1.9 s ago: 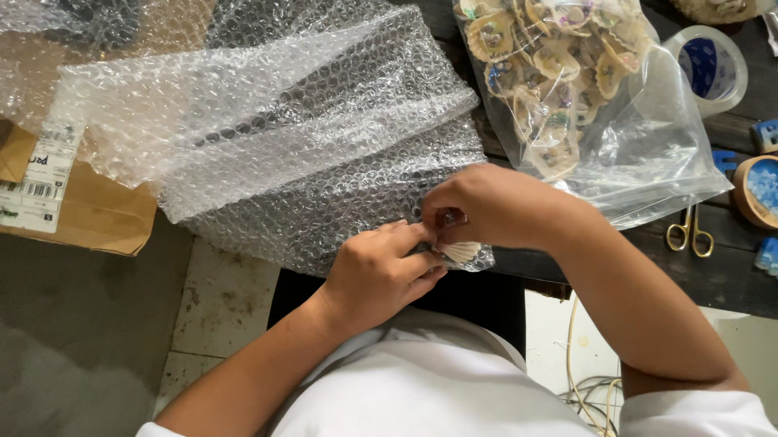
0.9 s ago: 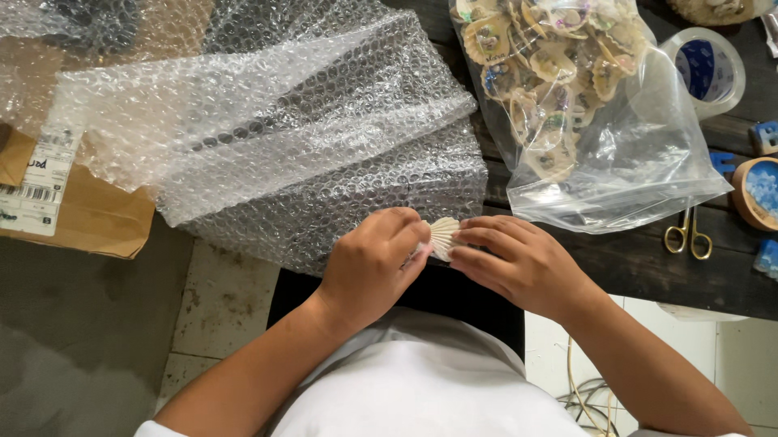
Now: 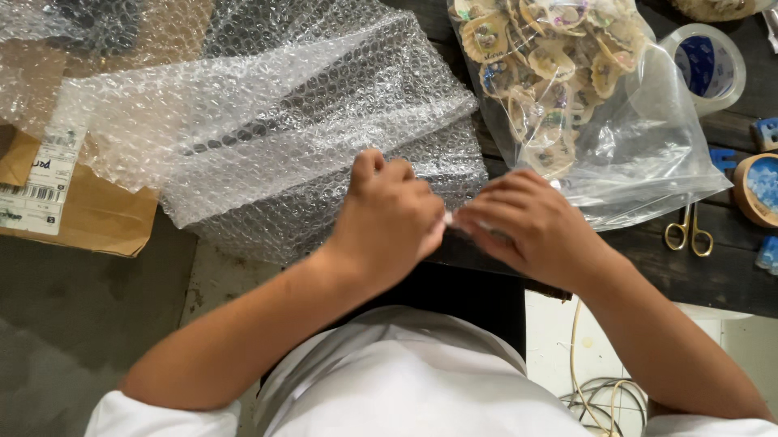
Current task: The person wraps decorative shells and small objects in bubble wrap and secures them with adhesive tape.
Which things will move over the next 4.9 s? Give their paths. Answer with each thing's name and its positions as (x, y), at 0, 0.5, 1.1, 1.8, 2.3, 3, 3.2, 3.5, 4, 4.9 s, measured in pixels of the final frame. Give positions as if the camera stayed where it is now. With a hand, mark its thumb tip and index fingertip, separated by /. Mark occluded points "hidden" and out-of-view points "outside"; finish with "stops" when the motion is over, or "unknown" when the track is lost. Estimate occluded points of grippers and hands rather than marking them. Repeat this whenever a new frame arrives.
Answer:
decorated scallop shell: (449, 220) (454, 211) (448, 213) (445, 208) (443, 206) (458, 235) (453, 233) (452, 236) (456, 238) (658, 249)
large bubble wrap sheet: (298, 136) (301, 132) (302, 136) (305, 134) (305, 136) (296, 128) (294, 124) (299, 123) (301, 126) (308, 120)
left hand: (439, 220)/(430, 218) (444, 195)/(433, 198) (431, 169)/(428, 168) (438, 165)/(442, 166) (439, 165)/(443, 164) (382, 194)/(395, 184) (373, 192)/(393, 179) (388, 221)/(415, 207) (449, 259)/(449, 230) (470, 283)/(462, 226)
right hand: (463, 227)/(461, 217) (456, 194)/(460, 192) (455, 195)/(460, 200) (457, 189)/(459, 188) (456, 186)/(459, 185) (476, 257)/(473, 251) (470, 258)/(467, 252) (536, 255)/(536, 245) (684, 234)/(702, 234) (664, 249)/(648, 241)

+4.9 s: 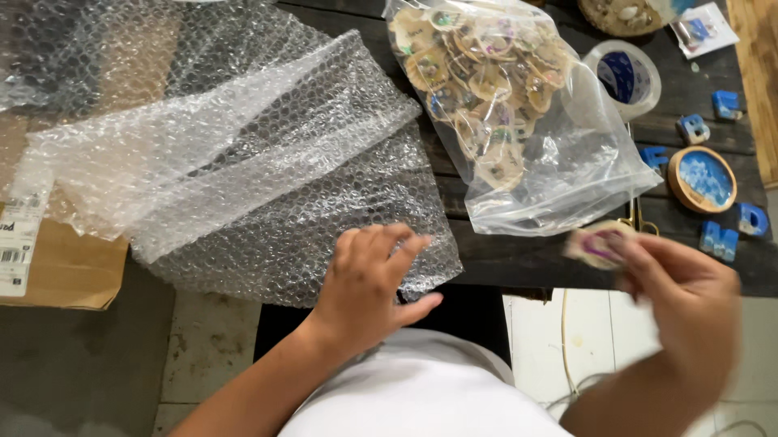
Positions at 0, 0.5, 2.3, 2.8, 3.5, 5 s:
decorated scallop shell: (601, 245) (551, 208) stops
large bubble wrap sheet: (270, 158) (270, 167) (283, 130) (269, 140) (266, 149) (255, 152)
gold-handled scissors: (636, 212) hidden (701, 265) (632, 292) (570, 234) (486, 203)
left hand: (440, 295)/(426, 242) (410, 280)/(417, 277) (402, 58)/(344, 1) (415, 273)/(422, 274) (428, 308)/(434, 304) (431, 310)/(434, 309)
right hand: (608, 244)/(595, 239) (605, 214)/(615, 206) (711, 319)/(693, 293) (708, 310)/(664, 316) (605, 248)/(595, 258) (514, 212)/(540, 215)

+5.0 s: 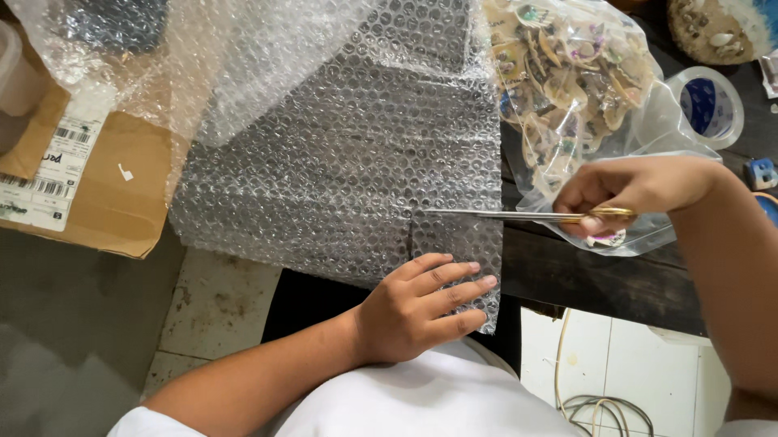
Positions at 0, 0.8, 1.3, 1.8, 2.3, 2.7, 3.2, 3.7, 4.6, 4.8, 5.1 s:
large bubble wrap sheet: (328, 127) (326, 126) (334, 120) (334, 120) (332, 116) (329, 127) (337, 126) (335, 137) (331, 132) (336, 132) (349, 129)
gold-handled scissors: (541, 216) (511, 218) (635, 290) (654, 225) (722, 215) (666, 179) (555, 144) (512, 166) (767, 163) (775, 168) (737, 125)
small bubble wrap piece: hidden hidden (449, 264) (480, 264) (553, 227) (499, 234) (437, 214) (432, 217) (674, 170) (670, 171) (610, 144)
left hand: (476, 319)/(477, 318) (476, 323)/(477, 318) (442, 316)/(452, 309) (485, 326)/(506, 319) (440, 202)/(440, 150) (389, 262)/(379, 215) (388, 234)/(397, 180) (397, 242)/(406, 195) (408, 283)/(410, 236) (401, 257)/(410, 240) (422, 238)/(429, 217)
right hand: (577, 233)/(600, 239) (553, 236)/(575, 241) (659, 333)/(630, 320) (516, 246)/(547, 243) (597, 203)/(630, 215) (535, 193)/(572, 201) (456, 181)/(487, 184) (442, 198)/(470, 197) (698, 145)/(743, 162) (693, 140)/(747, 160) (657, 120)/(693, 136)

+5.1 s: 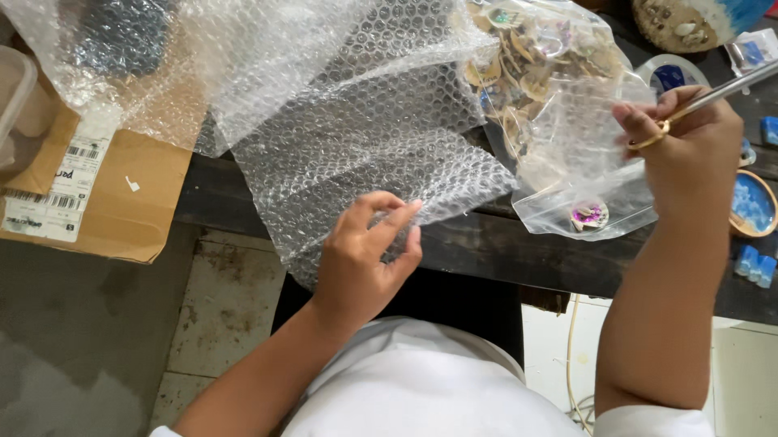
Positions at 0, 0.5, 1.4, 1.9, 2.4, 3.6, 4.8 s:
large bubble wrap sheet: (334, 124) (329, 130) (336, 143) (336, 144) (336, 145) (321, 143) (320, 144)
gold-handled scissors: (699, 103) (539, 304) (481, 317) (478, 314) (475, 308) (457, 278) (444, 261)
left hand: (413, 228)/(418, 208) (419, 255)/(415, 257) (438, 257)/(434, 263) (440, 262)/(437, 266) (442, 269)/(437, 271) (433, 272)/(428, 273) (434, 284)/(433, 286)
right hand: (626, 105)/(660, 117) (563, 356)/(554, 373) (506, 362)/(502, 380) (490, 359)/(509, 377) (483, 350)/(509, 375) (465, 319)/(484, 348) (438, 301)/(469, 326)

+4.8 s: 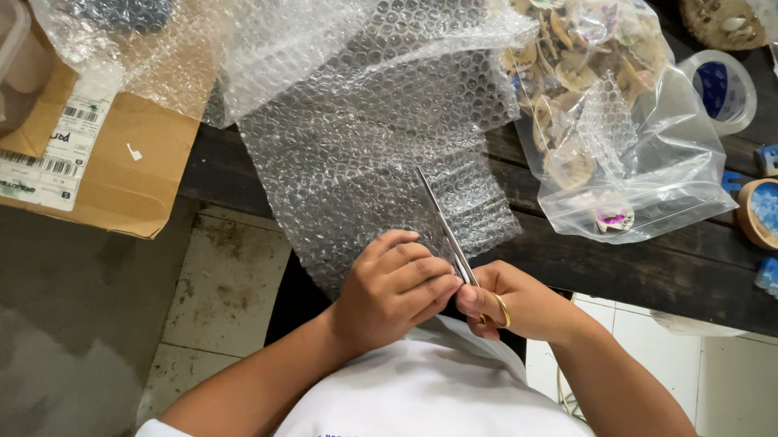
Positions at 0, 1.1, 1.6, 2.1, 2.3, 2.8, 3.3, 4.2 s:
large bubble wrap sheet: (353, 121) (342, 125) (344, 118) (335, 114) (337, 115) (334, 117) (330, 120) (337, 117)
gold-handled scissors: (459, 255) (525, 292) (640, 196) (571, 170) (556, 159) (535, 163) (520, 162) (519, 167)
left hand: (454, 280)/(452, 282) (435, 281)/(430, 254) (455, 258)/(460, 256) (440, 271)/(445, 261) (443, 272)/(446, 263) (440, 271)/(444, 263) (437, 271)/(441, 264) (444, 271)/(448, 266)
right hand: (451, 296)/(481, 323) (562, 334)/(568, 344) (660, 245)/(670, 246) (618, 208)/(615, 215) (594, 200)/(597, 207) (585, 185)/(595, 201) (566, 199)/(578, 202) (560, 209)/(594, 185)

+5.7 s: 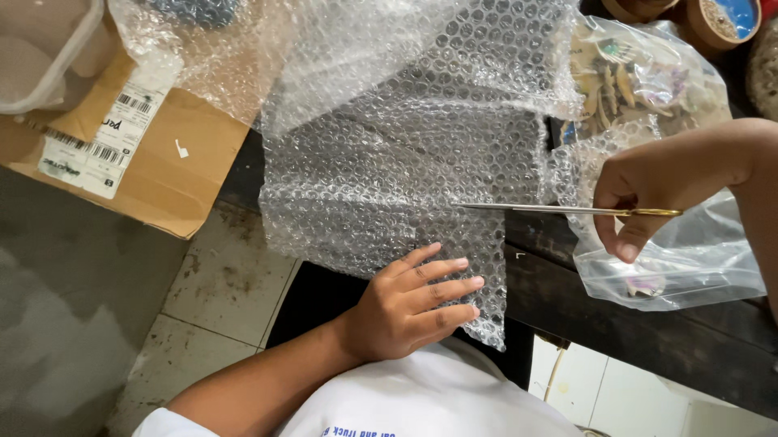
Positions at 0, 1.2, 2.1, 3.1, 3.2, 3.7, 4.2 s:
large bubble wrap sheet: (387, 140) (403, 142) (403, 140) (414, 141) (414, 139) (405, 132) (400, 127)
gold-handled scissors: (571, 210) (652, 238) (471, 320) (470, 311) (487, 325) (611, 291) (480, 292)
left hand: (467, 319)/(472, 313) (513, 339)/(520, 290) (419, 221)/(415, 220) (429, 220)/(424, 220) (424, 217)/(423, 213) (431, 223)/(454, 201) (428, 218)/(450, 190)
right hand: (618, 268)/(629, 260) (652, 300)/(651, 291) (471, 371)/(468, 391) (467, 355)/(469, 379) (507, 383)/(493, 395) (484, 290)/(501, 277) (461, 301)/(483, 275)

